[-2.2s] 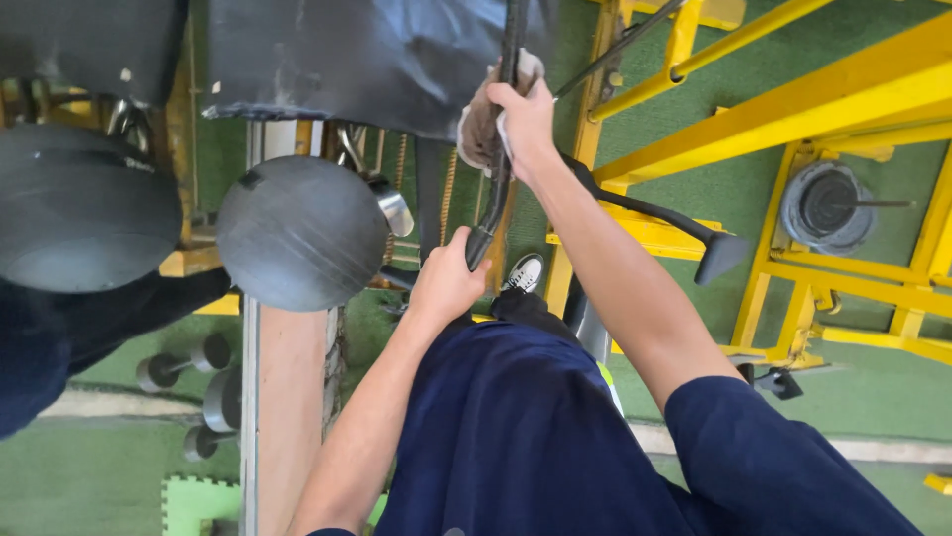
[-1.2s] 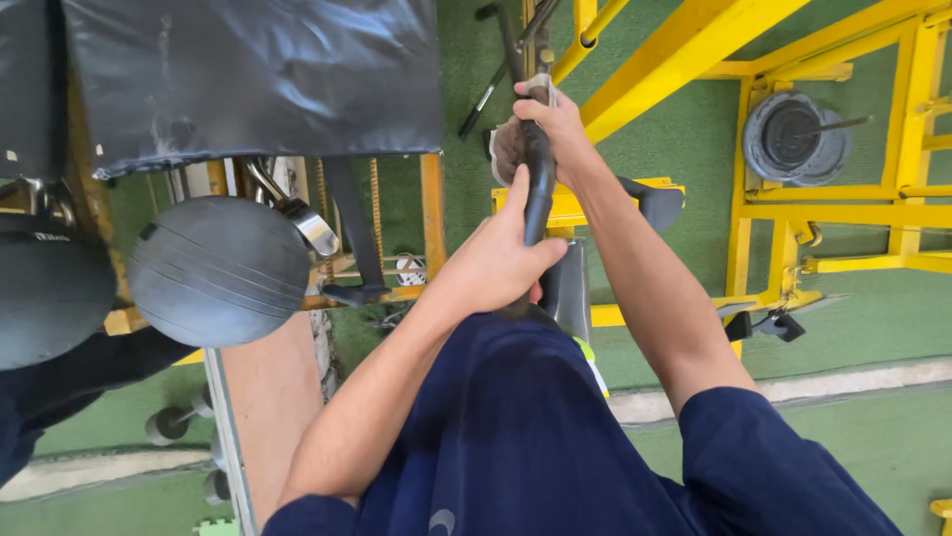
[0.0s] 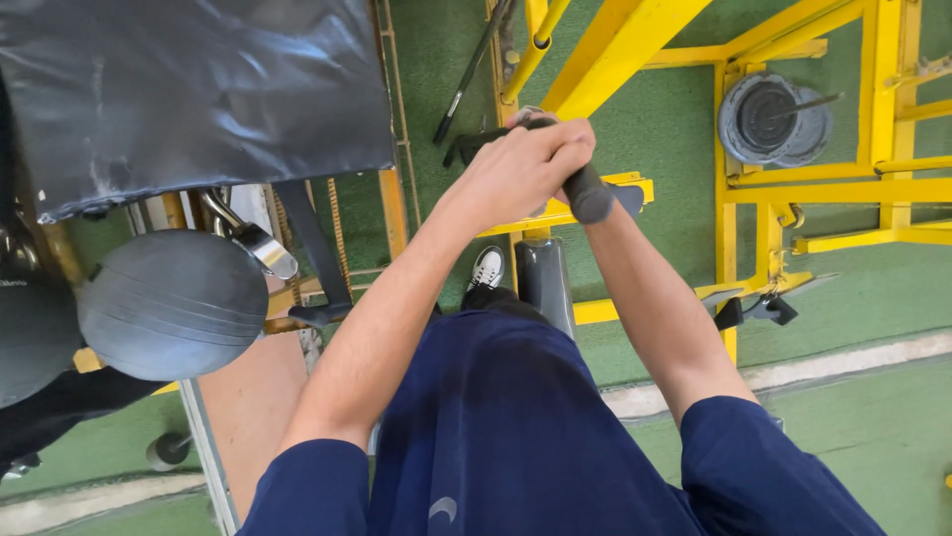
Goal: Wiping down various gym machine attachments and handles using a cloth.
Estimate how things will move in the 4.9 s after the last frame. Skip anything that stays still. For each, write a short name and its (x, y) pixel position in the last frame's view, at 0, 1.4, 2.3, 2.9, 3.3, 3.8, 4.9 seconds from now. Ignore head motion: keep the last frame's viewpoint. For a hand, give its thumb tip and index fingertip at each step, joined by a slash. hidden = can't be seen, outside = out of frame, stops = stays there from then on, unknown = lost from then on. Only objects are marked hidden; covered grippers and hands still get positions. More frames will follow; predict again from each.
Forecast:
grey cleaning cloth: (521, 119) (560, 192) (558, 231) (471, 187) (337, 146) (268, 115) (467, 22)
long black lat pulldown bar: (538, 131) (579, 164) (559, 183) stops
black padded mat: (193, 89) (193, 89) (193, 89) (193, 89) (193, 89) (213, 68) outside
left hand: (573, 162)/(583, 156) (651, 194)/(646, 182) (567, 194)/(562, 189) (449, 165)/(445, 157) (234, 153)/(198, 175) (134, 91)/(142, 93) outside
right hand: (536, 125)/(518, 124) (622, 190)/(598, 163) (605, 212)/(565, 201) (482, 161)/(487, 136) (313, 165)/(328, 103) (241, 163)/(208, 73) outside

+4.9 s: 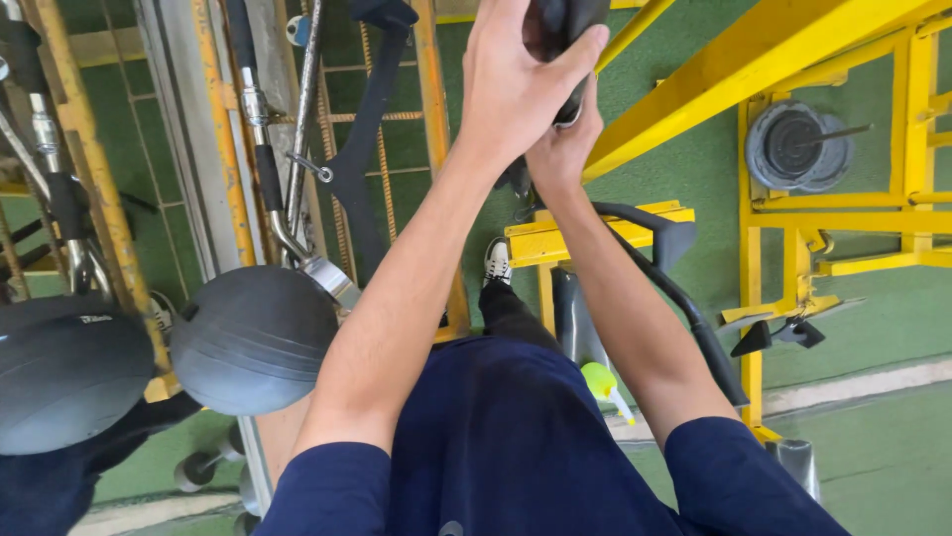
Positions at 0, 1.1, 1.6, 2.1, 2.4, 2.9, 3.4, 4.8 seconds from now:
grey cleaning cloth: (568, 112) hidden outside (435, 65) (390, 98) (353, 237) (349, 174) (341, 124)
black padded mat: (568, 37) outside (512, 23) stops
left hand: (589, 36)/outside outside (497, 23)/(480, 14) (405, 80)/(376, 53) (338, 150)/(309, 146) (296, 199)/(325, 201) (295, 190)/(322, 186) (311, 127)/(339, 158)
right hand: (531, 89)/(568, 47) outside outside (426, 61)/(437, 14) (383, 105)/(378, 77) (355, 273)/(337, 225) (367, 189)/(351, 142) (354, 129)/(346, 115)

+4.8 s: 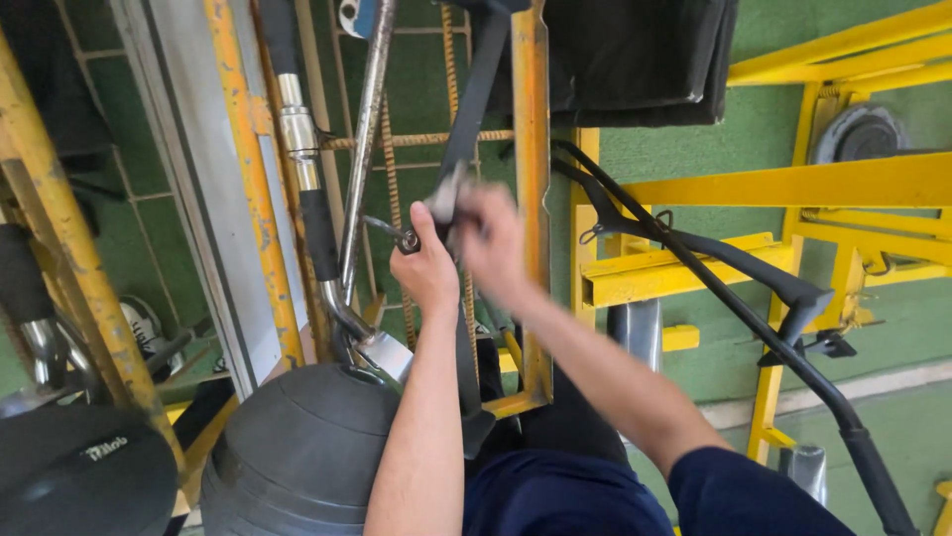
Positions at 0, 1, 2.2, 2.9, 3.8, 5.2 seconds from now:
grey cleaning cloth: (454, 201) (491, 254) (594, 167) (566, 183) (555, 92) outside
dark wide-grip handle with paddle ends: (439, 223) (448, 217) (605, 231) (594, 237) stops
left hand: (419, 208)/(442, 238) (435, 217)/(442, 203) (637, 257)/(568, 190) (629, 248)/(565, 193) (624, 252)/(551, 179) (628, 263)/(559, 181)
right hand: (469, 206)/(464, 191) (488, 254)/(490, 237) (613, 175)/(599, 146) (583, 200)/(586, 184) (584, 123)/(569, 89) outside

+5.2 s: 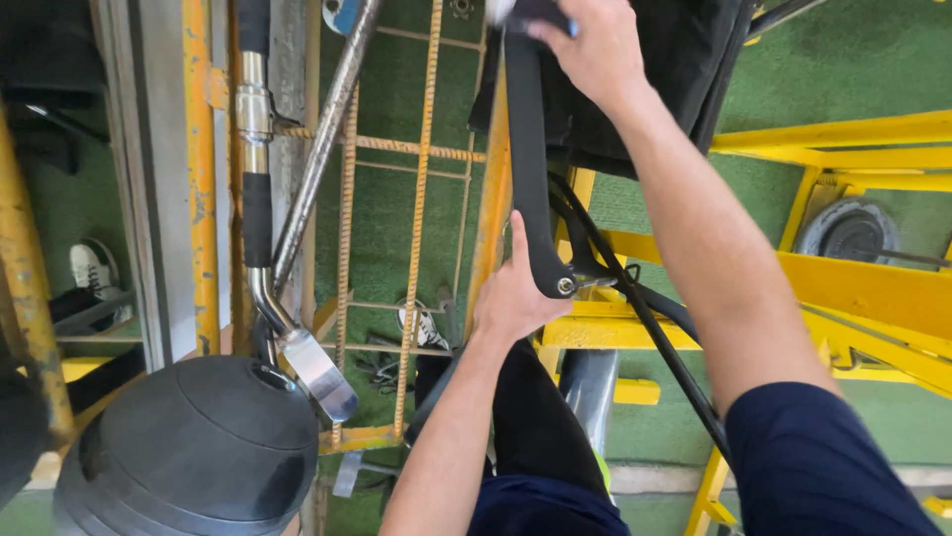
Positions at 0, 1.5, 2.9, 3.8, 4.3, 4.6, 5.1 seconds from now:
grey cleaning cloth: (528, 15) (511, 375) outside (590, 329) (660, 309) (662, 344) (638, 318)
dark wide-grip handle with paddle ends: (546, 271) (488, 254) (619, 398) (617, 363) (628, 310) (621, 303) (614, 284)
left hand: (562, 307)/(505, 212) (509, 264)/(504, 244) (635, 460)/(603, 357) (649, 456)/(639, 428) (648, 373)/(647, 356) (628, 344)/(625, 330) (616, 323)/(614, 311)
right hand: (535, 28)/outside (521, 413)/(524, 373) outside/(588, 503) (596, 332)/(593, 322) (648, 317)/(636, 307) (666, 365)/(654, 326) (634, 342)/(652, 302)

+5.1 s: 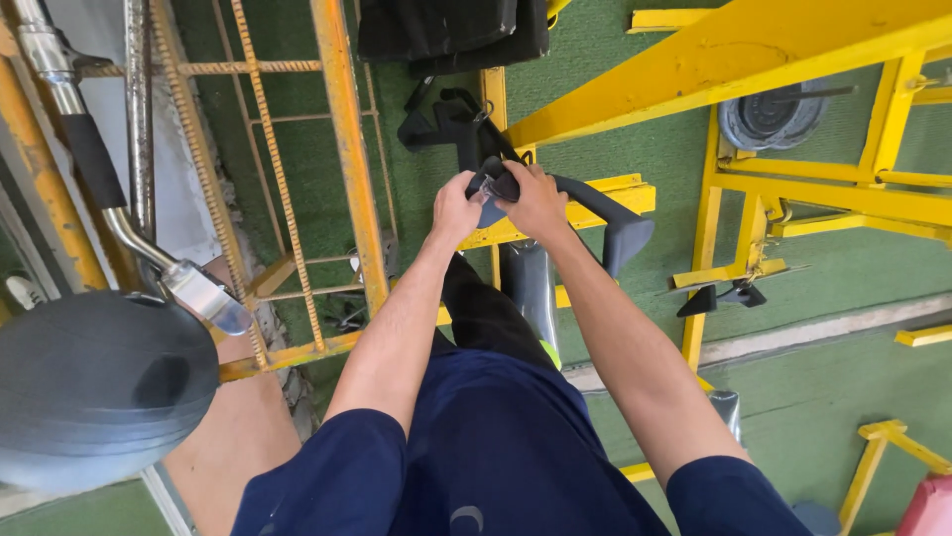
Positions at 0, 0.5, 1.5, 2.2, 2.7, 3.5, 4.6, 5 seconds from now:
grey cleaning cloth: (497, 182) (491, 193) (482, 187) (257, 227) (216, 243) (205, 250) outside outside
left hand: (483, 194)/(478, 183) (476, 202)/(475, 191) (461, 189)/(456, 161) (198, 196)/(146, 162) (104, 177)/(47, 165) (101, 184)/(38, 163) outside outside
right hand: (499, 207)/(508, 162) (501, 220)/(501, 174) (488, 201)/(497, 163) (240, 236)/(244, 198) (197, 250)/(203, 215) (186, 255)/(186, 220) outside outside

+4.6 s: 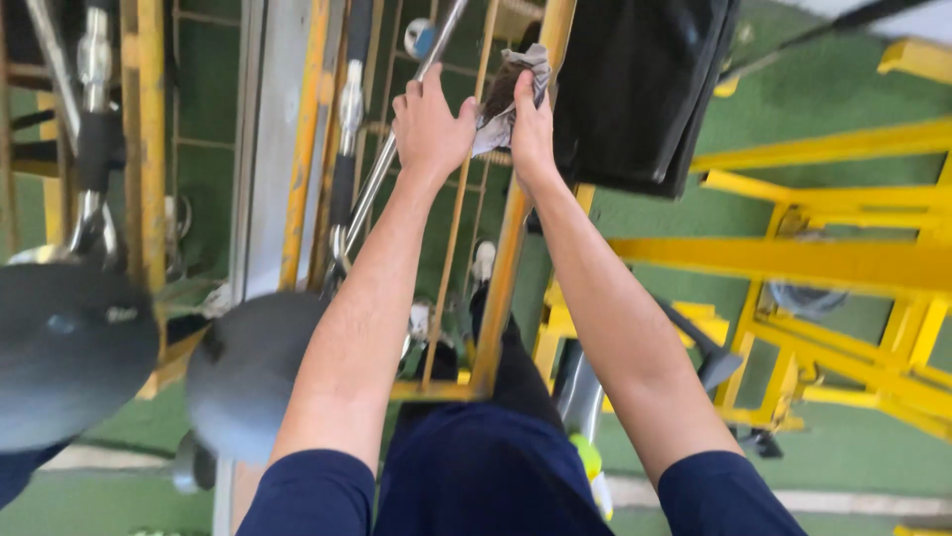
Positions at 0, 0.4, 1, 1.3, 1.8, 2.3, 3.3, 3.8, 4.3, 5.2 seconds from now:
grey cleaning cloth: (510, 97) (541, 11) outside outside outside (661, 67) (662, 360) (703, 331) (549, 375) (622, 332)
metal V-handle with tan grips: hidden outside outside outside outside (585, 65) (589, 340) (563, 334) (566, 336) (543, 344)
left hand: (470, 104)/(431, 63) outside outside outside outside (569, 152)/(556, 118) (535, 353)/(521, 286) (523, 358)/(501, 337) (532, 358)/(510, 337) (500, 361)/(515, 338)
right hand: (526, 77)/(517, 69) outside outside outside outside (665, 67)/(649, 45) (644, 401)/(643, 340) (662, 337)/(696, 308) (542, 383)/(551, 365) (599, 349)/(609, 334)

